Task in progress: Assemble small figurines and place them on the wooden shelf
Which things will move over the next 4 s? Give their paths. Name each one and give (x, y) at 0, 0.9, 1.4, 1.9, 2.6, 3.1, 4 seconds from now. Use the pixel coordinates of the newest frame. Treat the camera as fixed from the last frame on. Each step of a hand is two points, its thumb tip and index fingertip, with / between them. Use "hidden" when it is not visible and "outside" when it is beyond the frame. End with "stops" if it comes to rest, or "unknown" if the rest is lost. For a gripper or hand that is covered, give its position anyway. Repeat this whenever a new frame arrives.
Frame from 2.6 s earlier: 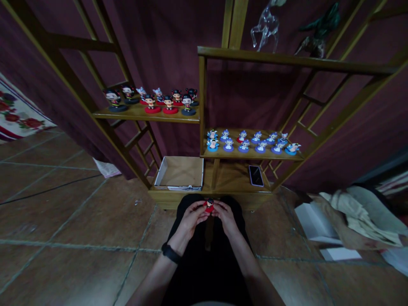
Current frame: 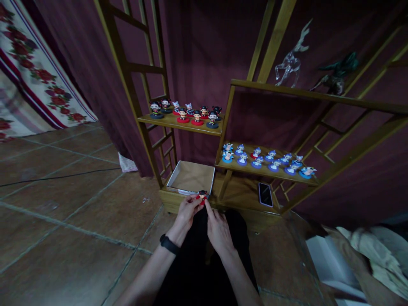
right hand: (212, 219)/(207, 201) (213, 218)/(207, 200) (216, 210)/(208, 195) (217, 208)/(212, 193) (211, 217)/(203, 200) (215, 211)/(209, 196) (216, 213)/(209, 196)

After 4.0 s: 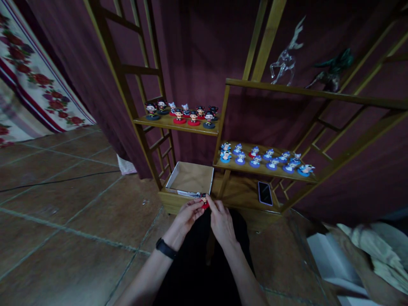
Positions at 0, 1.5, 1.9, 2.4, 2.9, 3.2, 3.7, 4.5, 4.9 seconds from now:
black-haired figurine with red base: (205, 202) (207, 206) (207, 208) (206, 210) (207, 208) (207, 210) (205, 209) (204, 211) (204, 212)
left hand: (204, 203)/(203, 200) (205, 202)/(207, 202) (206, 202)/(208, 203) (209, 204)/(211, 205) (208, 204)/(210, 204) (209, 204)/(212, 205) (208, 205)/(210, 204) (205, 213)/(209, 207) (204, 214)/(209, 208)
right hand: (215, 213)/(208, 197) (214, 203)/(211, 202) (215, 203)/(211, 202) (211, 203)/(210, 203) (213, 204)/(210, 202) (212, 203)/(211, 203) (211, 206)/(209, 203) (210, 209)/(210, 209) (209, 208)/(209, 209)

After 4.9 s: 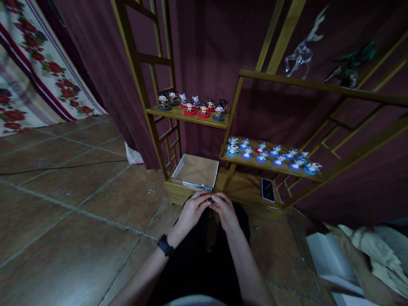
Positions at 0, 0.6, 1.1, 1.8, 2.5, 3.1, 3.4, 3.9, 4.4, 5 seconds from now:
black-haired figurine with red base: (210, 201) (203, 202) (202, 204) (201, 206) (199, 205) (201, 204) (202, 204) (204, 202) hidden hidden
left hand: (210, 202)/(214, 197) (207, 204)/(209, 197) (204, 200)/(205, 194) (203, 201)/(206, 197) (199, 200)/(202, 198) (204, 200)/(206, 199) (203, 200)/(206, 198) (208, 202)/(210, 197) (208, 205)/(212, 197) (208, 206)/(216, 196)
right hand: (215, 197)/(214, 198) (212, 198)/(211, 198) (210, 197)/(207, 196) (206, 199)/(205, 198) (203, 201)/(202, 199) (205, 200)/(204, 198) (205, 201)/(205, 198) (210, 199)/(207, 197) (213, 201)/(212, 197) (215, 202)/(216, 197)

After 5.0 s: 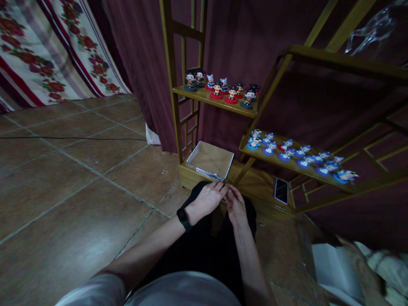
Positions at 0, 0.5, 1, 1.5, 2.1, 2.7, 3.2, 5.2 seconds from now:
black-haired figurine with red base: hidden hidden (221, 194) (221, 194) (220, 192) (218, 189) (218, 185) (199, 85)
left hand: (222, 195)/(231, 186) (223, 194)/(230, 187) (222, 192)/(227, 189) (223, 190)/(224, 186) (221, 188)/(222, 185) (220, 186)/(221, 181) (223, 192)/(224, 182) (201, 91)/(194, 74)
right hand: (229, 192)/(230, 187) (229, 193)/(230, 188) (229, 192)/(227, 190) (228, 191)/(226, 188) (227, 190)/(225, 188) (225, 191)/(223, 187) (225, 189)/(223, 185) (226, 190)/(221, 189)

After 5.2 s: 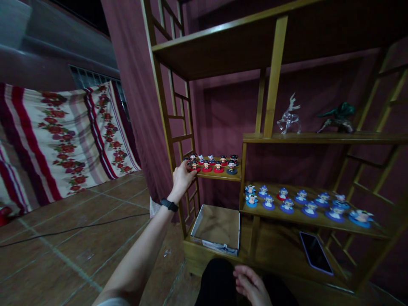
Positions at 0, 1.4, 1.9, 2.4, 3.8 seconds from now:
right hand: (241, 273)/(236, 270) (247, 277)/(241, 275) (250, 278)/(244, 277) (249, 278)/(243, 277) (263, 280)/(256, 277)

